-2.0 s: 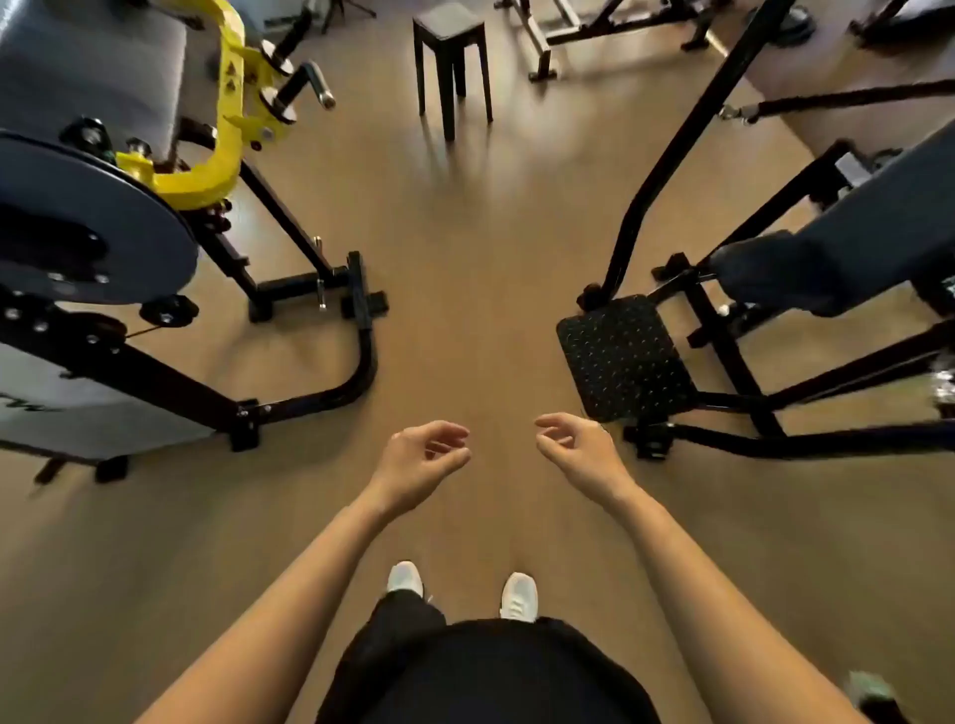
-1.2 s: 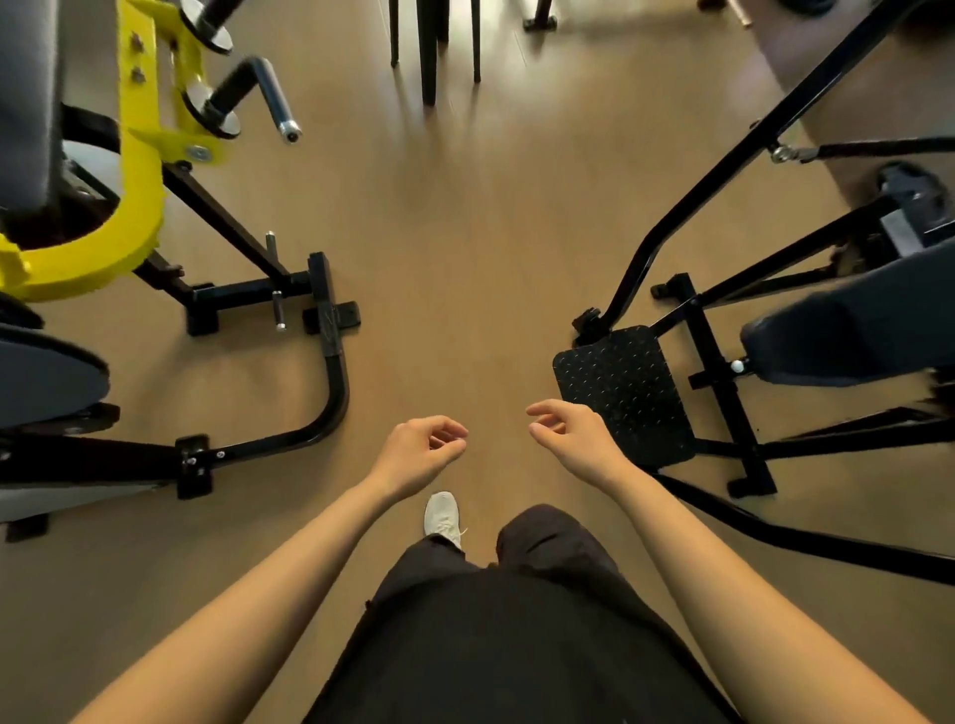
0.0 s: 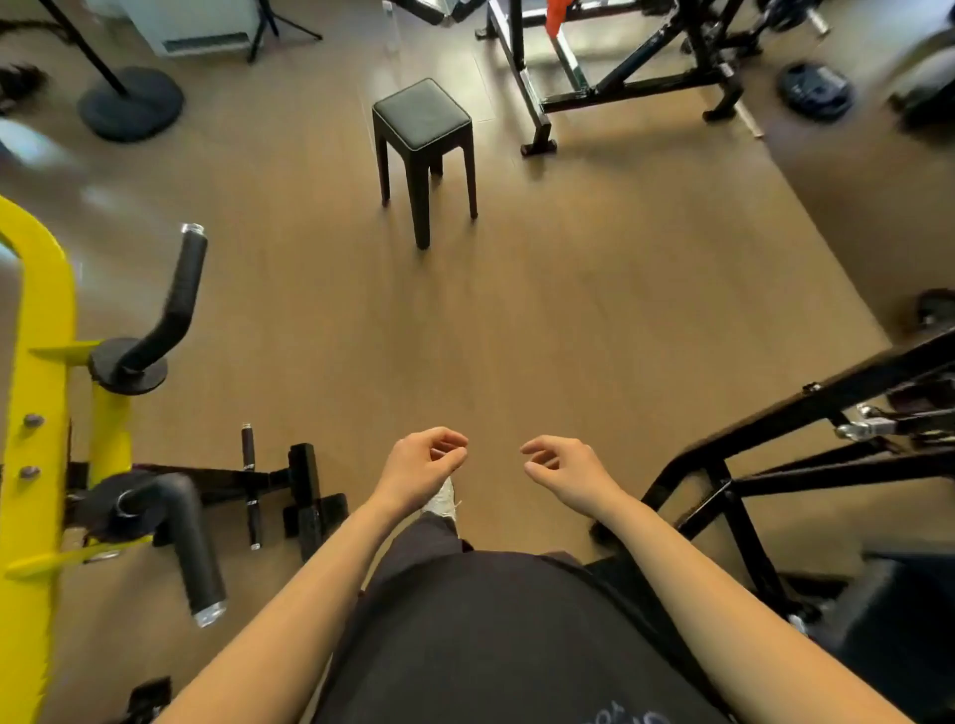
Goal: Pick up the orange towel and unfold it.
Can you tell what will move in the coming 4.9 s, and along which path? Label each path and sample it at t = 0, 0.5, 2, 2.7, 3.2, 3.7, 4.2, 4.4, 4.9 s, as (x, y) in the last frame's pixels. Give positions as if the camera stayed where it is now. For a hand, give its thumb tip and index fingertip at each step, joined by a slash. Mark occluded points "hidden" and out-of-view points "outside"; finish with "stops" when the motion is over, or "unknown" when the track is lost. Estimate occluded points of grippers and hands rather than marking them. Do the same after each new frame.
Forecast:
orange towel: (557, 15) (557, 15) (557, 15) (583, 61) (594, 76) (557, 14) (499, 13) (484, 24) outside
left hand: (462, 449)/(466, 447) (469, 269)/(471, 270) outside outside outside outside outside outside outside
right hand: (526, 464)/(522, 454) (516, 282)/(511, 275) outside outside outside outside outside outside outside

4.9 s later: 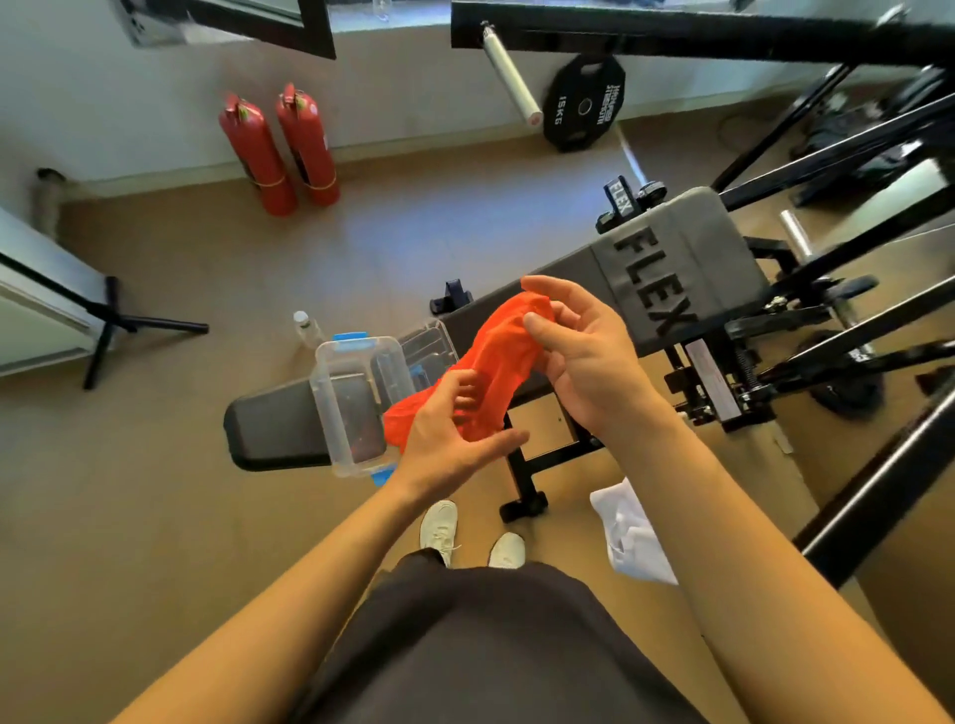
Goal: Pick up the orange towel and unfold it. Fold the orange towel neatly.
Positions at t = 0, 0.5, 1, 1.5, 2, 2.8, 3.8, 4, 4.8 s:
orange towel: (489, 367) (533, 425) (539, 478) (471, 512) (471, 490) (476, 578) (439, 556) (439, 542) (452, 553)
left hand: (524, 426)/(490, 383) (464, 368)/(471, 367) (506, 379)/(509, 387) (464, 461)/(471, 457) (455, 528)/(458, 528) (456, 586)/(458, 592) (371, 513)/(376, 516) (367, 499)/(373, 496) (448, 478)/(443, 487)
right hand: (525, 320)/(523, 288) (624, 352)/(621, 343) (575, 510)/(586, 508) (544, 545)/(541, 528) (544, 534)/(540, 528) (570, 621)/(570, 617) (562, 584)/(568, 580) (558, 572)/(554, 561) (541, 542)/(545, 535)

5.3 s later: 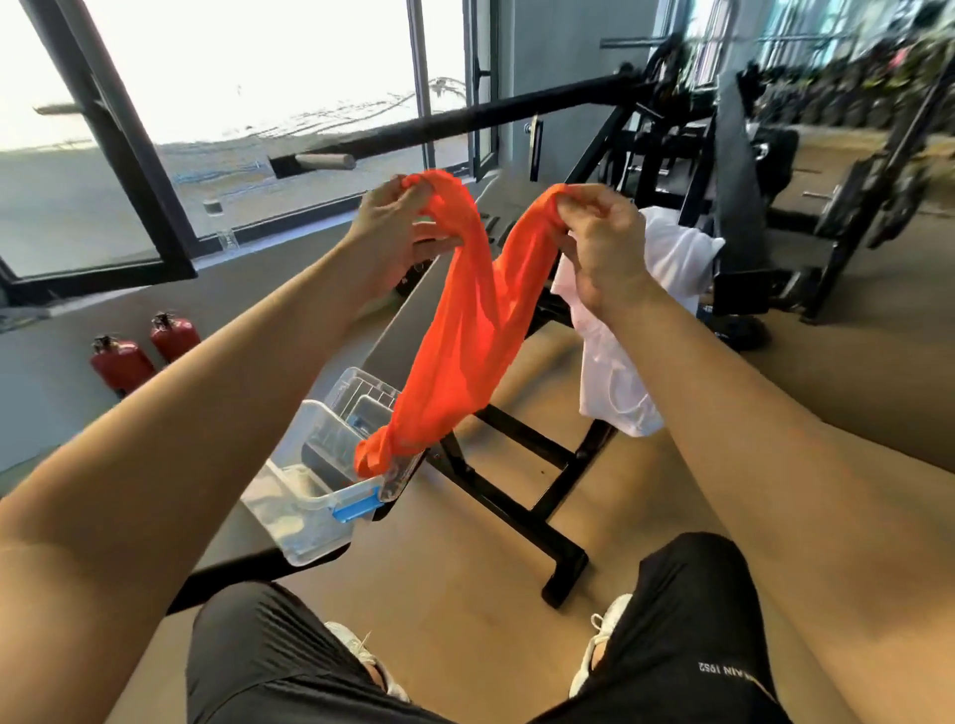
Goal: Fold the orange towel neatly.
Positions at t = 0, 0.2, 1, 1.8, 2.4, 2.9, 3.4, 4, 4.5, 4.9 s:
orange towel: (470, 313) (510, 271) (532, 496) (525, 521) (521, 541) (500, 534) (512, 528) (486, 517) (482, 496) (466, 499)
left hand: (432, 188)/(447, 195) (440, 109)/(461, 116) (396, 404)/(394, 414) (472, 440)/(475, 442) (513, 494)/(535, 483) (485, 576)/(463, 492) (453, 538)/(462, 535) (410, 492)/(413, 488) (424, 423)/(425, 430) (459, 416)/(461, 419)
right hand: (555, 210)/(556, 197) (617, 143)/(615, 131) (675, 416)/(674, 419) (587, 447)/(582, 451) (517, 496)/(520, 480) (514, 484)/(507, 487) (549, 469)/(544, 470) (542, 478)/(534, 481) (529, 457)/(530, 457) (486, 473)/(490, 466)

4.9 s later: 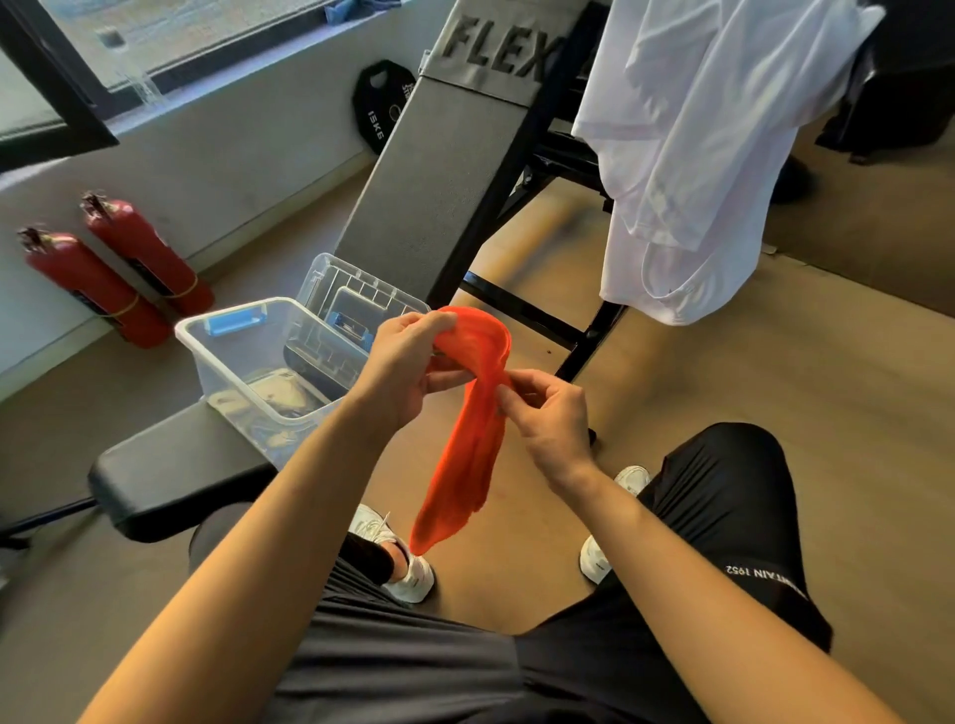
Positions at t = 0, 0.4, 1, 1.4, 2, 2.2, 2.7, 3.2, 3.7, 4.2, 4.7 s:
orange towel: (470, 418) (498, 422) (514, 448) (499, 431) (498, 404) (522, 398) (538, 404) (460, 476) (504, 450) (503, 456) (492, 453)
left hand: (454, 320)/(457, 322) (455, 318)/(460, 324) (481, 402)/(498, 418) (463, 362)/(469, 356) (500, 442)/(491, 413) (525, 437)/(517, 417) (493, 453)/(493, 453) (451, 430)/(456, 405) (479, 445)/(460, 394) (476, 433)/(478, 395) (463, 417)/(463, 416)
right hand: (493, 386)/(497, 376) (492, 372)/(491, 365) (533, 382)/(523, 371) (541, 394)/(528, 378) (526, 351)/(507, 328) (547, 332)/(529, 309) (607, 304)/(595, 283) (543, 409)/(541, 382) (523, 445)/(549, 386) (525, 419)/(513, 390) (518, 426)/(518, 417)

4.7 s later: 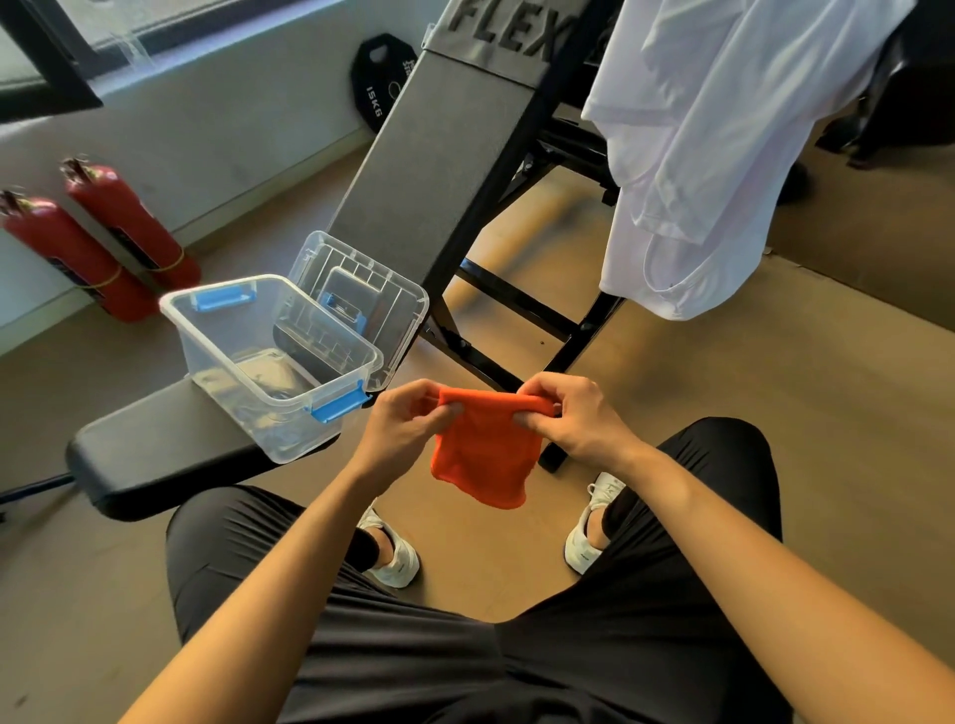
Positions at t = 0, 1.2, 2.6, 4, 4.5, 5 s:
orange towel: (486, 442) (568, 420) (487, 467) (502, 483) (498, 489) (478, 475)
left hand: (458, 405)/(458, 403) (501, 479)/(503, 453) (473, 439)/(470, 429) (498, 462)/(484, 447) (485, 456)/(491, 445) (445, 427)/(453, 436)
right hand: (513, 415)/(514, 407) (635, 311)/(637, 309) (489, 484)/(484, 444) (494, 446)/(497, 433) (512, 437)/(510, 401) (523, 468)/(534, 444)

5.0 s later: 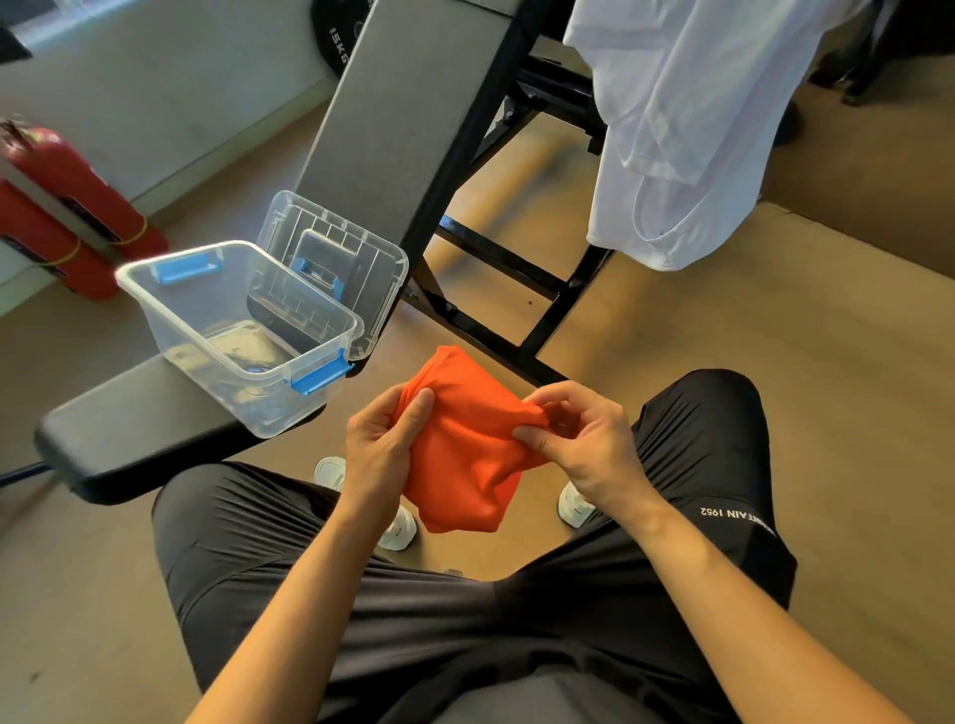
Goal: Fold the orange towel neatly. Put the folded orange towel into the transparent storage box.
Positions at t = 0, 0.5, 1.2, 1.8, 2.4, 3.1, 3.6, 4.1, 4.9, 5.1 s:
orange towel: (466, 440) (465, 431) (467, 451) (455, 443) (462, 432) (470, 422) (417, 431) (350, 383) (217, 275) (190, 295)
left hand: (430, 393)/(438, 402) (427, 393)/(436, 391) (465, 444)/(458, 402) (436, 392)/(420, 393) (440, 421)/(436, 389) (458, 473)/(478, 452) (426, 460)/(397, 368) (350, 403)/(328, 351) (197, 343)/(162, 319) (177, 353)/(146, 332)
right hand: (513, 431)/(522, 406) (519, 411)/(532, 360) (483, 391)/(485, 376) (488, 427)/(465, 389) (501, 419)/(483, 380) (494, 418)/(497, 372) (459, 391)/(431, 344) (371, 384)/(347, 342) (235, 266)/(215, 235) (205, 294)/(186, 264)

